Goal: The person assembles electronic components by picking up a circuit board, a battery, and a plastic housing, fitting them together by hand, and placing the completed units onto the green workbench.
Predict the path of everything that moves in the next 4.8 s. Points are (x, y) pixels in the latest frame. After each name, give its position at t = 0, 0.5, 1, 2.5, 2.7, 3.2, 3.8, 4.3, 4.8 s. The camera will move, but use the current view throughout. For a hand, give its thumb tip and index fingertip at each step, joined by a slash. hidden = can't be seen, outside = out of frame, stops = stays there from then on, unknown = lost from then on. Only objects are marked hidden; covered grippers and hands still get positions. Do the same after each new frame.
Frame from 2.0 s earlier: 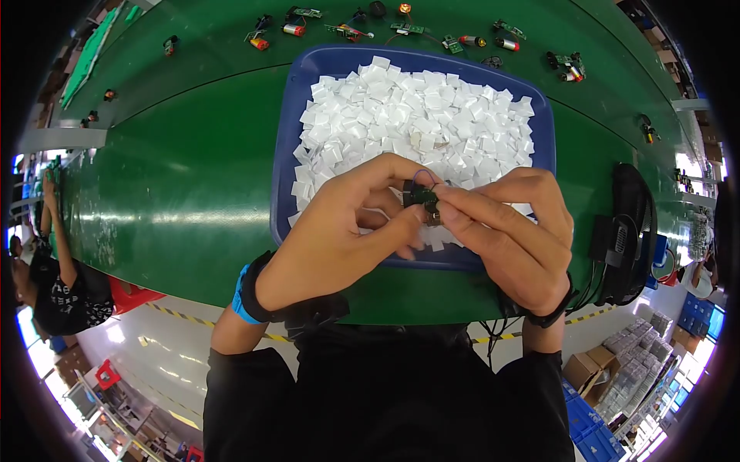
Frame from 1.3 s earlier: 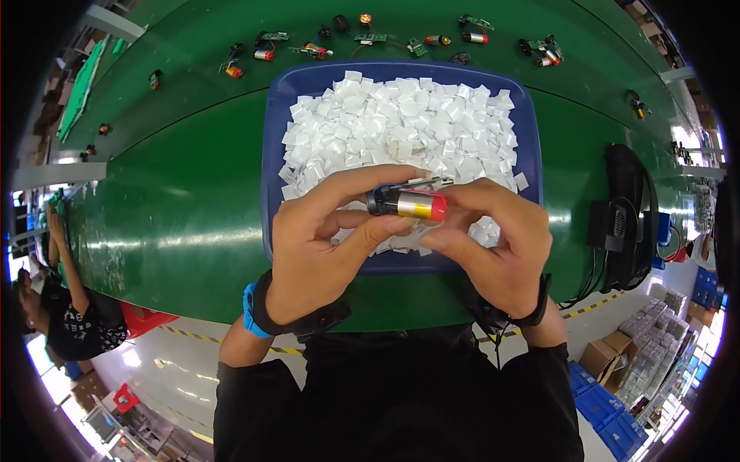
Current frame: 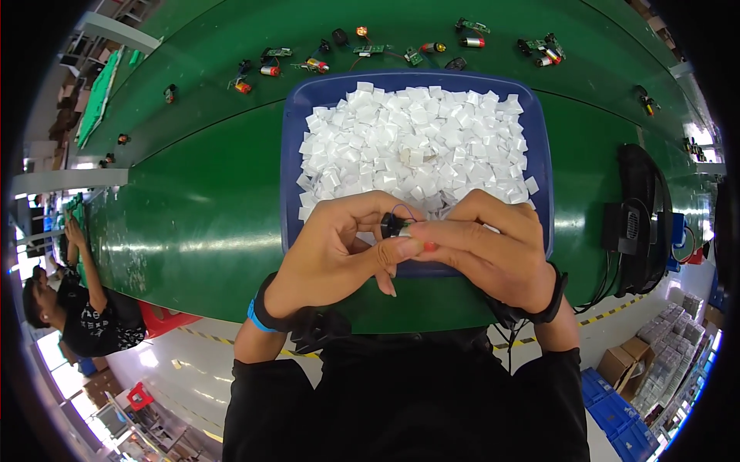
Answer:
circuit board and battery assembly: (407, 231) (202, 83) (195, 80) (195, 80) (195, 80) (195, 80) (195, 80) hidden hidden
circuit board and battery assembly: (272, 62) (272, 62) (273, 59) (252, 126) stops
circuit board and battery assembly: (362, 42) (362, 42) (362, 42) (368, 34) (363, 31) (379, 45) hidden hidden hidden
left hand: (412, 245)/(416, 224) (199, 74)/(192, 71) (275, 73)/(262, 62) (340, 47)/(340, 27) (348, 53)/(342, 37) (347, 62)/(348, 50) (295, 27)/(295, 23) (184, 124)/(186, 108) (170, 146)/(169, 144)
right hand: (430, 259)/(421, 228) (431, 241)/(424, 191) (424, 232)/(417, 208) (427, 231)/(423, 220) (426, 231)/(422, 212) (415, 231)/(415, 216) (410, 224)/(409, 215) (406, 226)/(403, 216) (402, 229)/(398, 220)

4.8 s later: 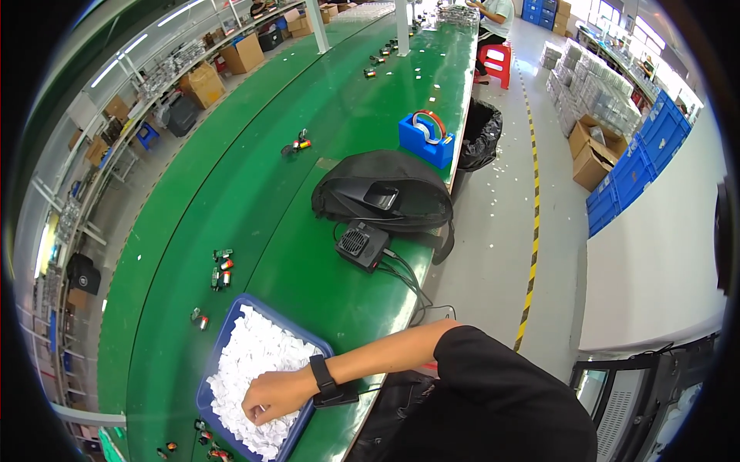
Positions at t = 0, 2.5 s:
right hand: (262, 423)/(262, 420) (253, 430)/(266, 439)

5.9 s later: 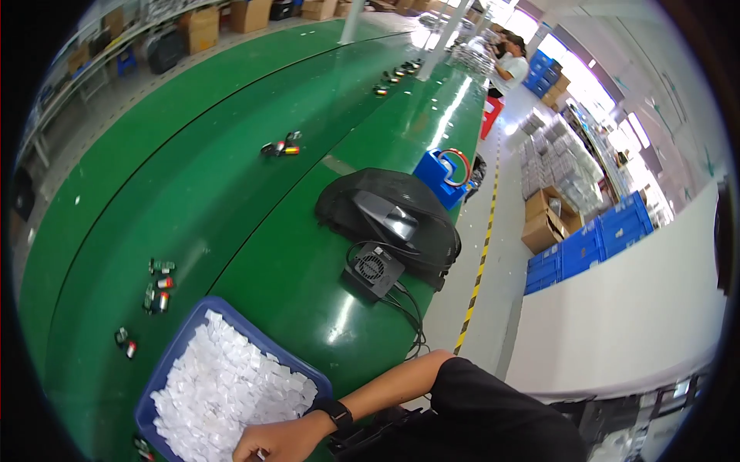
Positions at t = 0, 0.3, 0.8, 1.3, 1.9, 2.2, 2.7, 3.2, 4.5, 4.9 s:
circuit board and battery assembly: hidden outside outside outside outside outside (244, 457) (236, 439) (239, 443) (233, 439)
right hand: outside outside outside outside outside/(226, 457) (245, 461)/(214, 443) (231, 441)/(229, 433) (220, 419)/(222, 416) (250, 448)/(268, 451) (245, 445)/(241, 444)

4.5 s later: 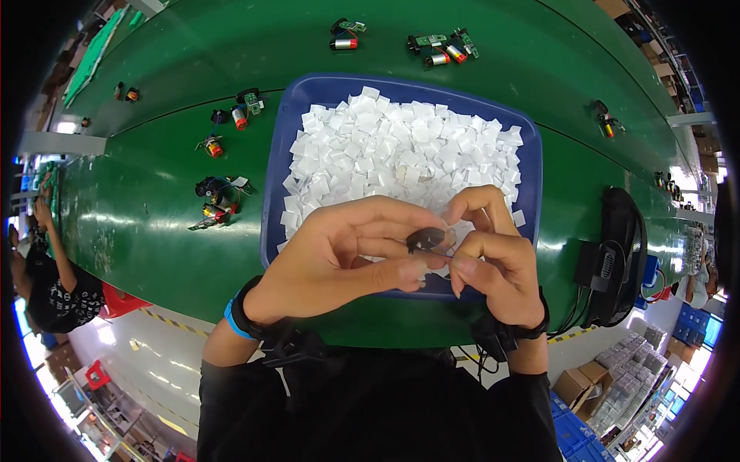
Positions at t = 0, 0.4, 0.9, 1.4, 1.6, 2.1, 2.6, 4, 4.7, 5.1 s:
circuit board and battery assembly: (432, 243) (422, 231) (429, 243) (431, 240) (433, 242) (429, 248) (424, 243) (440, 244) (426, 236) (422, 243)
left hand: (409, 252)/(433, 219) (405, 241)/(418, 208) (407, 248)/(427, 226) (412, 252)/(431, 221) (413, 258)/(431, 223) (411, 259)/(428, 228) (375, 203)/(405, 194) (415, 255)/(417, 219) (406, 254)/(411, 213) (403, 264)/(411, 227)
right hand: (454, 264)/(458, 286) (432, 251)/(438, 247) (437, 246)/(451, 230) (437, 250)/(451, 239) (439, 252)/(454, 245) (435, 260)/(451, 247) (444, 286)/(458, 248) (449, 267)/(463, 250) (442, 260)/(451, 238) (436, 265)/(443, 245)

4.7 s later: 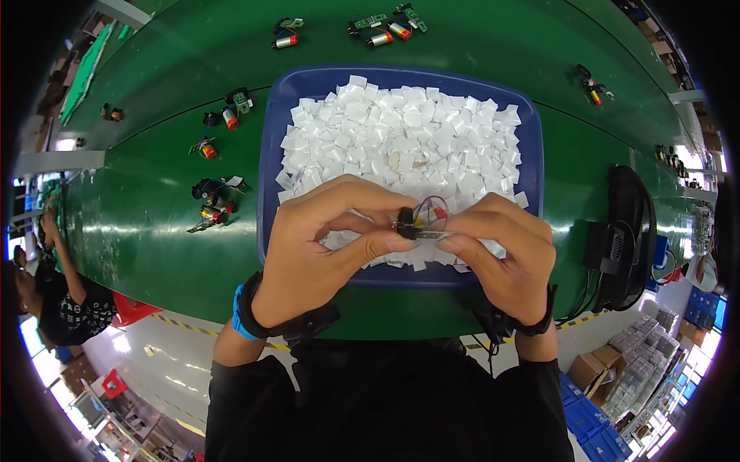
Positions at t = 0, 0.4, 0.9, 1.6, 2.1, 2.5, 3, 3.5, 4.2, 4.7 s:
circuit board and battery assembly: (422, 224) (419, 231) (427, 226) (416, 213) (418, 208) (423, 235) (412, 240) (406, 230) (413, 229) (410, 239)
left hand: (400, 244)/(403, 200) (398, 254)/(404, 215) (406, 254)/(418, 213) (406, 252)/(403, 216) (405, 246)/(397, 212) (400, 245)/(399, 229) (392, 232)/(408, 214) (403, 252)/(415, 212) (405, 251)/(408, 200) (406, 248)/(416, 210)
right hand: (439, 248)/(447, 225) (432, 253)/(438, 232) (441, 253)/(444, 231) (437, 249)/(441, 239) (464, 200)/(474, 180) (432, 252)/(437, 217) (426, 266)/(431, 256) (434, 242)/(436, 234) (438, 249)/(441, 225) (433, 250)/(429, 227)

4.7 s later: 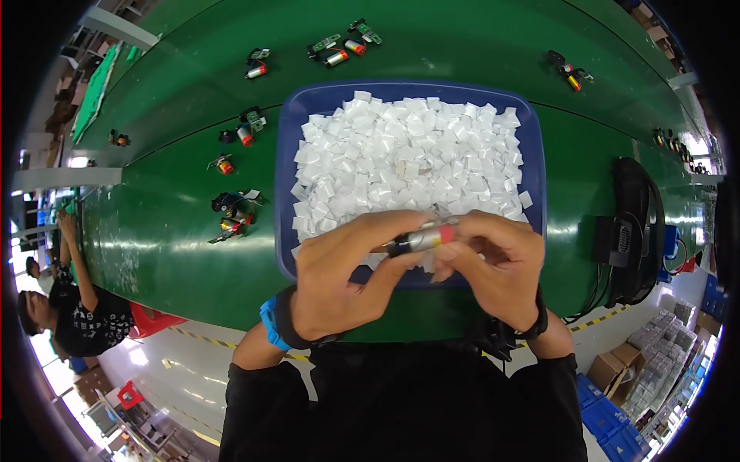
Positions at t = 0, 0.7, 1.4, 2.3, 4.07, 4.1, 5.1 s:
circuit board and battery assembly: (419, 239) (210, 92) (217, 85) stops
circuit board and battery assembly: (257, 64) (257, 64) (410, 240) (444, 200) (404, 242) (405, 242) (403, 226)
left hand: (415, 248)/(422, 212) (230, 63)/(214, 60) (381, 233)/(386, 185) (374, 223)/(371, 199) (374, 233)/(386, 206) (376, 231)/(387, 203) (380, 243)/(387, 209)
right hand: (440, 249)/(436, 228) (431, 248)/(418, 221) (436, 247)/(431, 221) (446, 232)/(439, 220) (420, 261)/(429, 250) (420, 263)/(428, 253) (422, 248)/(429, 234)

